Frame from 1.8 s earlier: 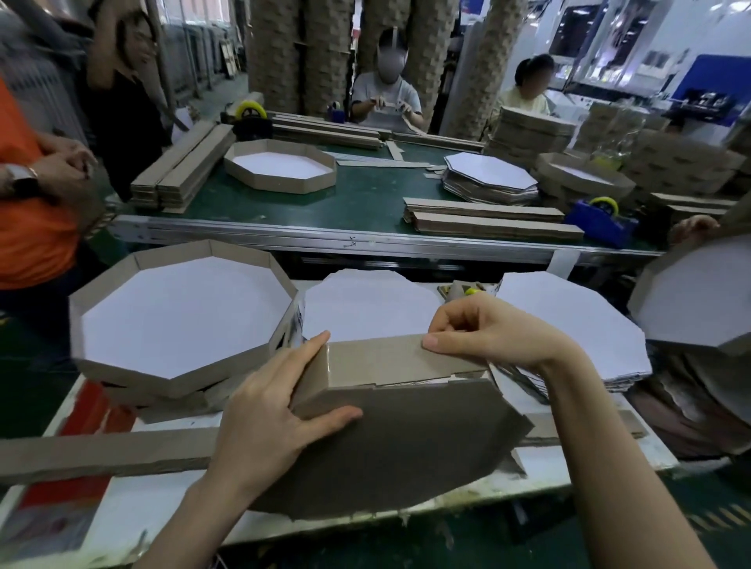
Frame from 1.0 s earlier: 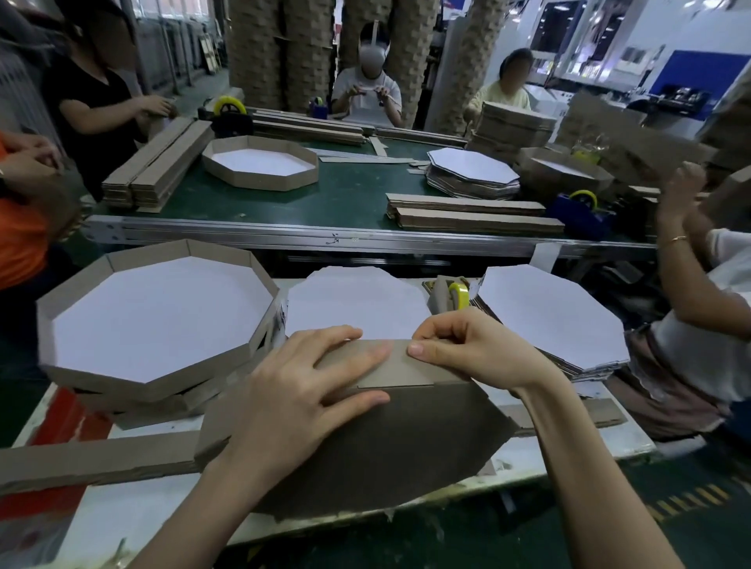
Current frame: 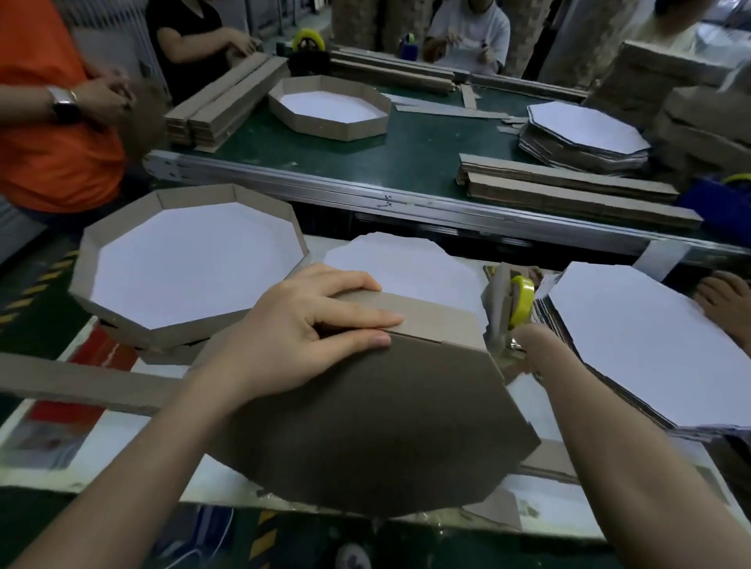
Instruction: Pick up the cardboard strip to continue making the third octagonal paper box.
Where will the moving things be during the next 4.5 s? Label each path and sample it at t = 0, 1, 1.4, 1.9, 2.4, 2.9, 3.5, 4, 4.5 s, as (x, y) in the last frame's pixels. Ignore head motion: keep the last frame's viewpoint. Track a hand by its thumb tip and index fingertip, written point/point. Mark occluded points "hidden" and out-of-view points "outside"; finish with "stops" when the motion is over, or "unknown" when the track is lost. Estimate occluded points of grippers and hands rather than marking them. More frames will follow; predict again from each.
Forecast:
octagonal cardboard box: (370, 408) (385, 381) (362, 397) (316, 433) (296, 461) (299, 460) (301, 448) (311, 446) (327, 442)
piece of clear tape: hidden hidden hidden (420, 276) (385, 370) (385, 384) hidden hidden hidden
left hand: (385, 333)/(402, 309) (402, 312)/(418, 295) (374, 318)/(403, 303) (359, 355)/(367, 272) (348, 382)/(387, 331) (344, 383)/(388, 339) (393, 394)/(396, 345) (461, 438)/(463, 281) (339, 434)/(340, 304)
right hand: (513, 342)/(512, 342) (524, 371)/(520, 376) (494, 325)/(493, 318) (433, 284)/(440, 279) (393, 374)/(400, 365) (373, 397)/(408, 358) (398, 419)/(414, 360) (446, 346)/(420, 343) (419, 348)/(421, 363)

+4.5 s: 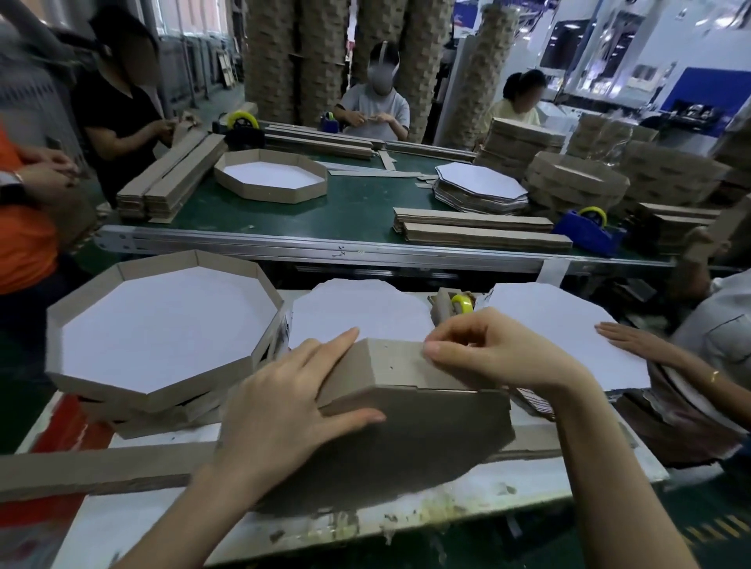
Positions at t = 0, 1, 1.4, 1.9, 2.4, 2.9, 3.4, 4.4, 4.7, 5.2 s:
octagonal cardboard box: (370, 428) (326, 444) (331, 439) (375, 408) (394, 382) (395, 377) (387, 375) (305, 454) (301, 460) (299, 458)
piece of clear tape: hidden hidden hidden hidden hidden hidden hidden (374, 343) (366, 373) (363, 392)
left hand: (385, 411)/(357, 326) (340, 414)/(328, 351) (348, 402)/(363, 377) (416, 351)/(423, 337) (428, 327)/(430, 318) (423, 321)/(426, 313) (412, 320)/(416, 312) (343, 372)/(342, 296) (341, 382)/(363, 344) (350, 383)/(368, 351)
right hand: (422, 346)/(422, 359) (363, 372)/(368, 380) (370, 368)/(372, 379) (475, 353)/(482, 352) (465, 342)/(462, 344) (478, 360)/(473, 368) (474, 380)/(475, 383) (373, 343)/(384, 339) (379, 367)/(387, 359) (364, 383)/(382, 331)

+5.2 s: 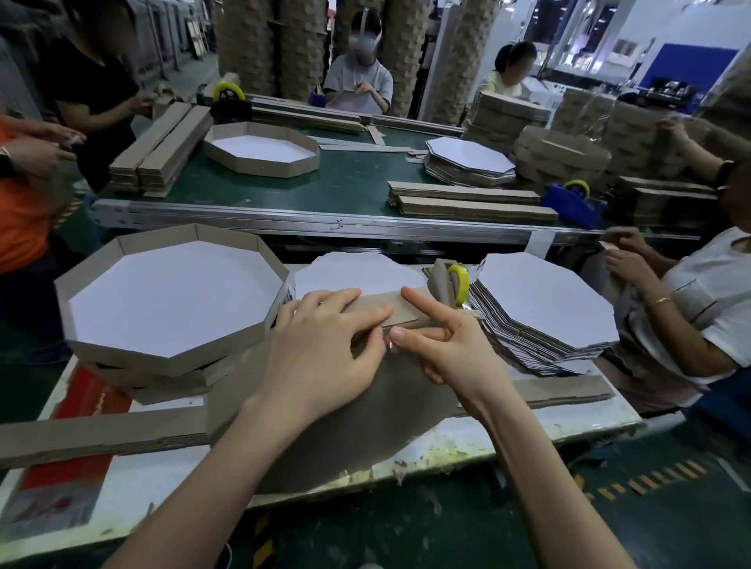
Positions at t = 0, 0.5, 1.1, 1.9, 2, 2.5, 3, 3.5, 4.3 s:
octagonal cardboard box: (337, 394) (342, 391) (348, 385) (359, 377) (369, 373) (366, 380) (366, 383) (386, 376) (425, 349)
left hand: (381, 326)/(392, 302) (402, 300)/(397, 321) (409, 326)/(399, 305) (450, 344)/(427, 257) (442, 340)/(410, 251) (363, 372)/(326, 283) (389, 344)/(393, 314) (401, 337)/(410, 313) (443, 302)/(445, 291)
right hand: (391, 329)/(402, 285) (392, 330)/(405, 282) (451, 279)/(440, 256) (433, 295)/(441, 321) (433, 297)/(439, 321) (402, 301)/(402, 309) (403, 310)/(398, 316) (415, 319)/(404, 316) (460, 318)/(465, 319)

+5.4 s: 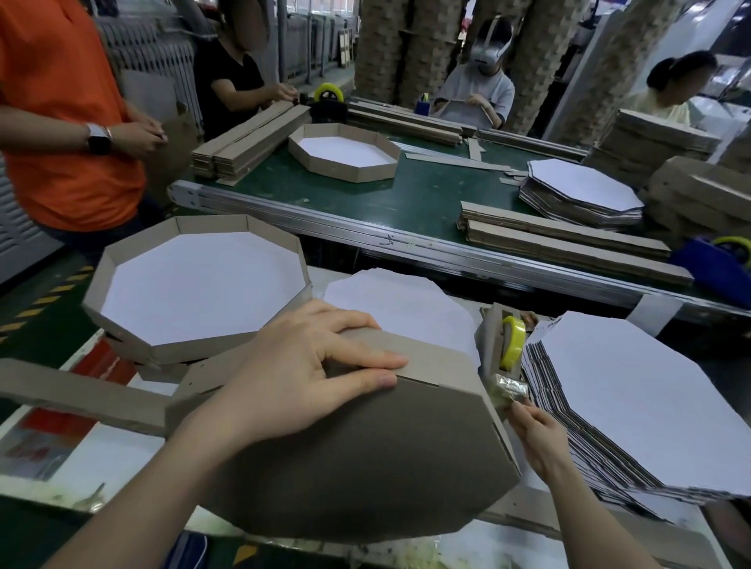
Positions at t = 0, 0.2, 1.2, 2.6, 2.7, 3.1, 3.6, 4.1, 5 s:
octagonal cardboard box: (349, 434) (337, 436) (270, 464) (247, 476) (245, 471) (254, 452) (266, 456) (297, 464) (258, 469)
left hand: (398, 379)/(416, 363) (385, 380)/(404, 361) (318, 377)/(322, 352) (323, 393)/(367, 361) (346, 387)/(368, 361) (354, 386)/(364, 350) (358, 444)/(374, 306) (330, 438)/(337, 291) (270, 427)/(316, 387)
right hand: (511, 409)/(508, 416) (514, 416)/(515, 426) (388, 308)/(411, 306) (340, 411)/(373, 437) (339, 412)/(373, 442) (395, 468)/(410, 466) (425, 381)/(410, 361) (439, 363)/(419, 351) (343, 385)/(346, 372)

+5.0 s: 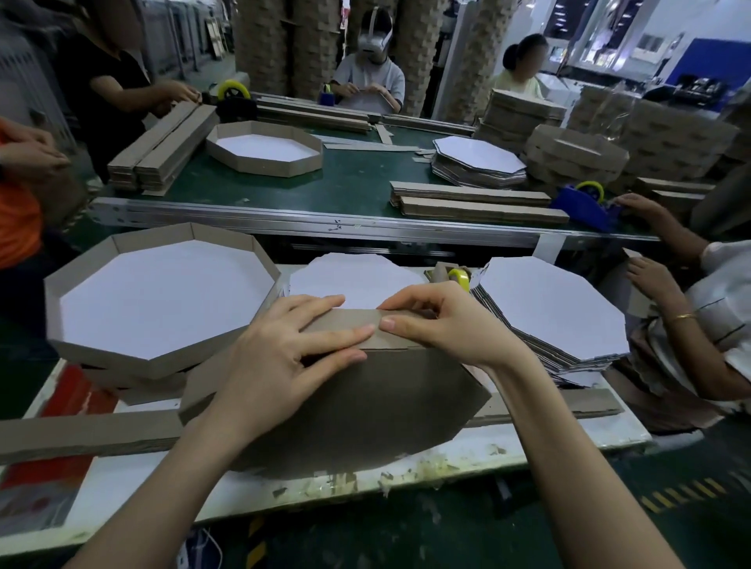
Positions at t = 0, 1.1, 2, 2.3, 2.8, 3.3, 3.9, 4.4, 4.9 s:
octagonal cardboard box: (340, 393) (389, 343) (390, 339) (373, 353) (335, 381) (317, 402) (318, 410) (322, 405) (335, 401)
piece of clear tape: hidden hidden hidden hidden (397, 267) (383, 318) (381, 337) hidden hidden
left hand: (355, 350)/(369, 323) (410, 283)/(413, 273) (404, 284)/(408, 271) (387, 295)/(386, 266) (356, 310)/(345, 309) (362, 328)/(349, 312) (365, 332)/(387, 305) (402, 317)/(394, 315) (395, 342)/(386, 299)
right hand: (382, 321)/(379, 314) (467, 320)/(462, 323) (470, 354)/(468, 360) (437, 288)/(439, 281) (403, 264)/(393, 255) (411, 332)/(400, 328) (409, 356)/(381, 352) (406, 353)/(381, 356) (467, 305)/(452, 323)

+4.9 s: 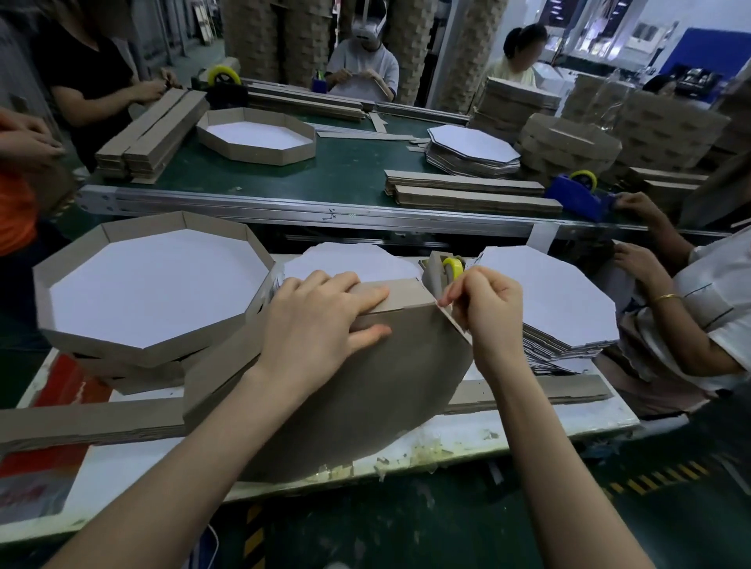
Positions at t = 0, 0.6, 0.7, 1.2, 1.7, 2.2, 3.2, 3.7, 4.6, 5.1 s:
octagonal cardboard box: (331, 381) (338, 376) (339, 365) (355, 343) (364, 332) (363, 330) (349, 358) (347, 363) stops
left hand: (390, 323)/(381, 281) (412, 314)/(405, 254) (401, 299)/(395, 247) (395, 274)/(386, 244) (405, 273)/(394, 234) (405, 275)/(394, 233) (413, 299)/(386, 230) (414, 305)/(398, 264) (417, 304)/(399, 284) (420, 305)/(403, 280)
right hand: (462, 287)/(447, 304) (424, 267)/(420, 296) (444, 262)/(433, 273) (459, 304)/(462, 307) (466, 295)/(461, 296) (459, 322)/(458, 326) (406, 221)/(393, 195) (403, 260)/(386, 245) (401, 273)/(421, 294) (421, 279)/(412, 295)

